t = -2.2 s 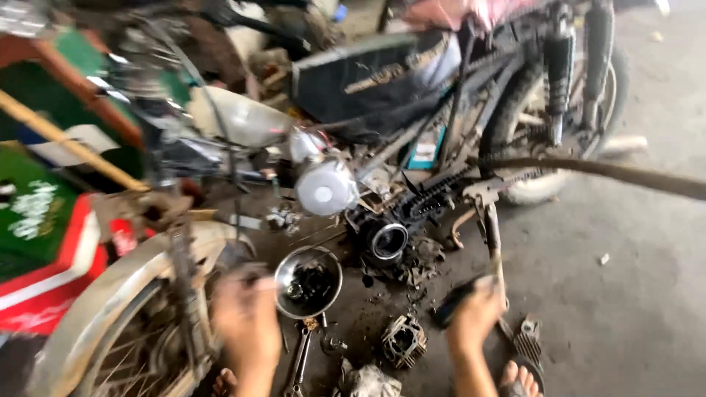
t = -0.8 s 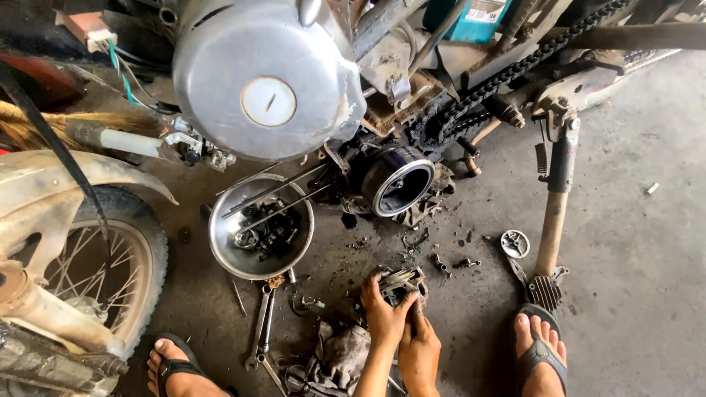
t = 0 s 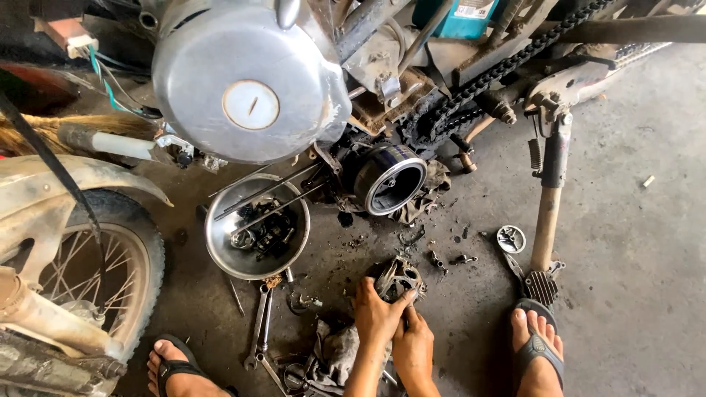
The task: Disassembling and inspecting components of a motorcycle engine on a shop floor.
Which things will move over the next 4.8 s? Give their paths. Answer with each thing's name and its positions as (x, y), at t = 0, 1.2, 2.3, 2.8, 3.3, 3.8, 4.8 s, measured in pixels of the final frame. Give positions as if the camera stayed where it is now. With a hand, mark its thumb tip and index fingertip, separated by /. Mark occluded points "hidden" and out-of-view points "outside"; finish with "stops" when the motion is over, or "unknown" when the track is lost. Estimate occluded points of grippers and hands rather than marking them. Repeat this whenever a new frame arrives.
blue-handled scraper knife: (409, 313) hidden hidden hidden hidden hidden (437, 300)
left hand: (414, 292)/(372, 282) (403, 288)/(374, 272) (400, 288)/(377, 271) (402, 287)/(375, 273) (405, 287)/(378, 276) (401, 290)/(376, 263) (400, 317)/(371, 271)
right hand: (400, 319)/(401, 303) (398, 318)/(399, 298) (395, 318)/(397, 297) (394, 317)/(398, 295) (394, 317)/(400, 296) (392, 320)/(397, 297) (434, 308)/(445, 303)

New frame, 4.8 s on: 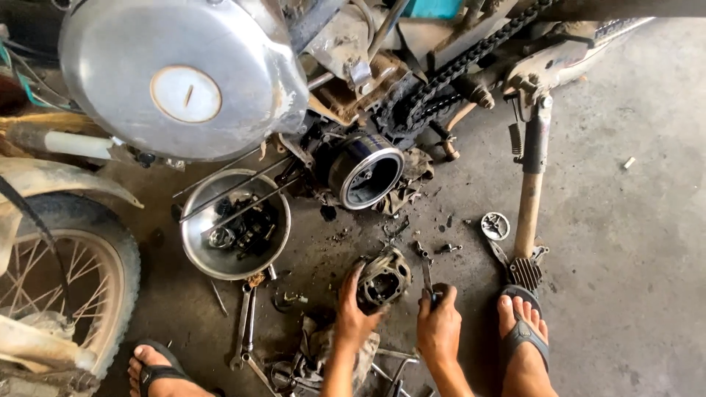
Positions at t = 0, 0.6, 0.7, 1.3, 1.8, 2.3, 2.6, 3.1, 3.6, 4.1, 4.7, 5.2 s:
blue-handled scraper knife: (429, 289) (426, 286) (419, 290) (410, 302) (428, 305) (429, 303) (428, 301) (430, 298) stops
left hand: (392, 307)/(361, 261) (374, 277)/(361, 262) (378, 276)/(361, 262) (387, 298)/(364, 260) (393, 293)/(372, 260) (393, 294)/(370, 259) (392, 292)/(371, 259) stops
right hand: (425, 297)/(437, 291) (418, 296)/(417, 268) (414, 299)/(407, 273) (396, 306)/(385, 292) (399, 302)/(386, 287) (401, 303)/(389, 292) (401, 299)/(388, 290) (399, 298)/(390, 289) (400, 300)/(385, 289) (401, 298)/(387, 289) stops

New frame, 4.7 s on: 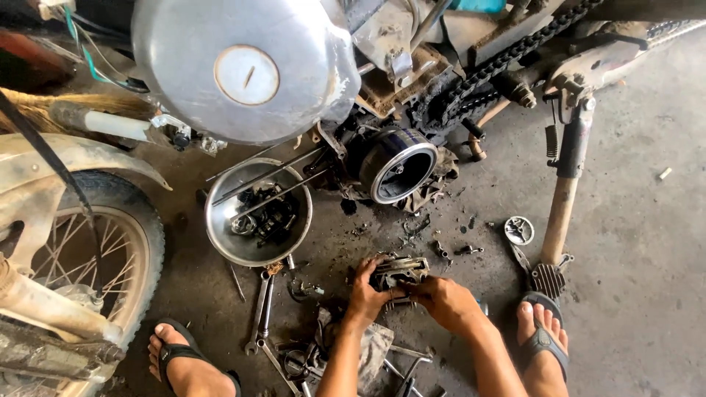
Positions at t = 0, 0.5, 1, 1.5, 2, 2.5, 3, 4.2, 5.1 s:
finned metal cylinder head: (400, 277) (399, 276) (399, 279) (398, 286) (382, 271) (385, 277) stops
blue-handled scraper knife: (447, 299) (445, 293) (427, 295) (463, 297) (413, 287) (419, 294) (415, 303) (393, 302) (394, 300)
left hand: (410, 290)/(387, 256) (409, 286)/(385, 257) (413, 313)/(381, 251) (403, 304)/(381, 263) (392, 290)/(365, 253) (402, 303)/(358, 270) (381, 270)/(369, 268) (379, 287)/(372, 269) (381, 289)/(373, 271)
right hand: (422, 298)/(409, 291) (418, 296)/(408, 286) (426, 303)/(413, 285) (459, 296)/(456, 283) (404, 296)/(415, 262) (415, 304)/(427, 277) (408, 307)/(406, 282) (391, 315)/(385, 287) (391, 316)/(387, 299)

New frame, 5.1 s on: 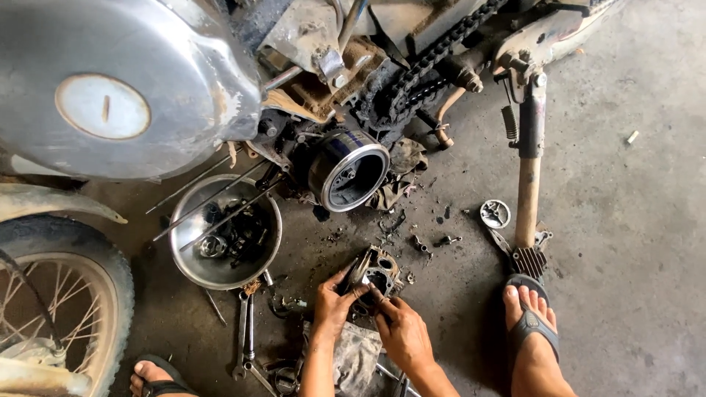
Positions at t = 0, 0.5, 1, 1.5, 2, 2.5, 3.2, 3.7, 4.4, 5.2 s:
finned metal cylinder head: (374, 280) (375, 282) (373, 281) (373, 282) (372, 282) (370, 281) (370, 281) (369, 285) (359, 265) (362, 277)
blue-handled scraper knife: (382, 302) (382, 302) (382, 302) (382, 303) (394, 298) (390, 315) (372, 322) (432, 309) (429, 315) (399, 309)
left hand: (368, 292)/(358, 274) (369, 291)/(355, 273) (369, 293)/(355, 271) (368, 293)/(356, 270) (377, 286)/(355, 267) (325, 287)/(329, 276) (313, 293)/(322, 285) (381, 314)/(339, 276) (365, 294)/(349, 264) (390, 296)/(342, 281)
right hand: (380, 318)/(374, 302) (382, 320)/(374, 289) (381, 320)/(374, 294) (381, 323)/(373, 292) (390, 314)/(388, 283) (390, 329)/(387, 297) (371, 341)/(369, 307) (431, 307)/(435, 293) (433, 304)/(432, 294) (397, 289)/(399, 270)

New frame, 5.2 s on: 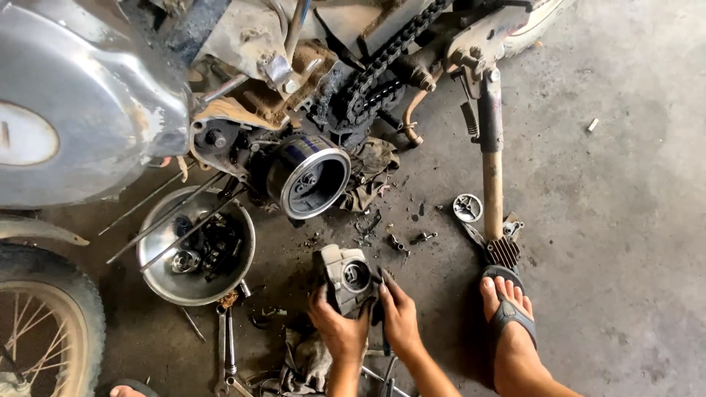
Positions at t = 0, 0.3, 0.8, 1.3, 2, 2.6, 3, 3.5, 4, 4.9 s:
finned metal cylinder head: (345, 280) (347, 278) (348, 277) (349, 276) (349, 276) (350, 283) (351, 283) (352, 282) (350, 281) (332, 287)
blue-handled scraper knife: (384, 309) (391, 306) (369, 294) (371, 288) (361, 296) (373, 295) (385, 281) (377, 308) (386, 284) (375, 323)
left hand: (375, 296)/(325, 286) (341, 294)/(318, 268) (353, 271)/(334, 243) (365, 273)/(340, 244) (324, 261)/(331, 249) (326, 264)/(328, 252) (326, 265)/(329, 254) (329, 263)/(329, 252) (331, 261)/(333, 246) (308, 275)/(317, 266)
right hand: (380, 289)/(382, 269) (387, 314)/(390, 287) (361, 297)/(364, 285) (364, 287)/(366, 279) (354, 301)/(356, 295) (368, 298)/(365, 289) (376, 288)/(378, 281) (377, 313)/(374, 303) (385, 302)/(384, 285) (371, 302)/(363, 296)

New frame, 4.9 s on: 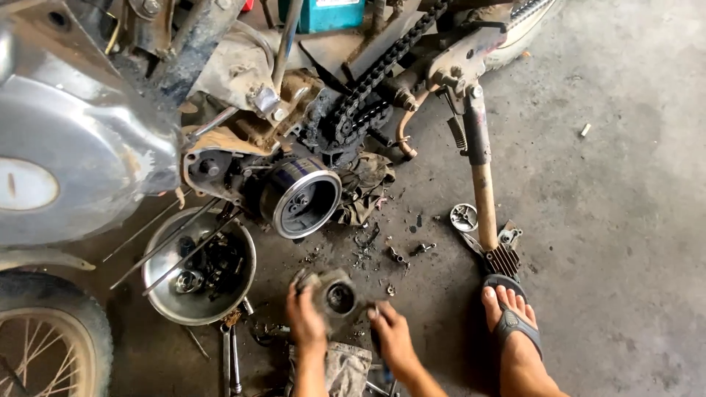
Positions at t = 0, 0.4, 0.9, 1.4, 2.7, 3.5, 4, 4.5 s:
finned metal cylinder head: (331, 299) (314, 314) (328, 312) (325, 312) (345, 304) (399, 285) (385, 293) (386, 292)
blue-handled scraper knife: (375, 334) (362, 353) (363, 358) (358, 358) (390, 345) (428, 322) (420, 322) (411, 329)
left hand: (307, 288)/(315, 279) (267, 302)/(283, 296) (297, 288)/(304, 287) (311, 296)/(302, 279) (318, 290)/(309, 290) (366, 284)/(363, 279) (379, 298)/(350, 275) (388, 307)/(381, 299)
right hand: (370, 313)/(362, 307) (356, 339)/(344, 329) (355, 363)/(348, 356) (349, 357)/(340, 352) (382, 312)/(373, 323) (431, 291)/(426, 305) (415, 299)/(410, 298) (406, 307)/(406, 299)

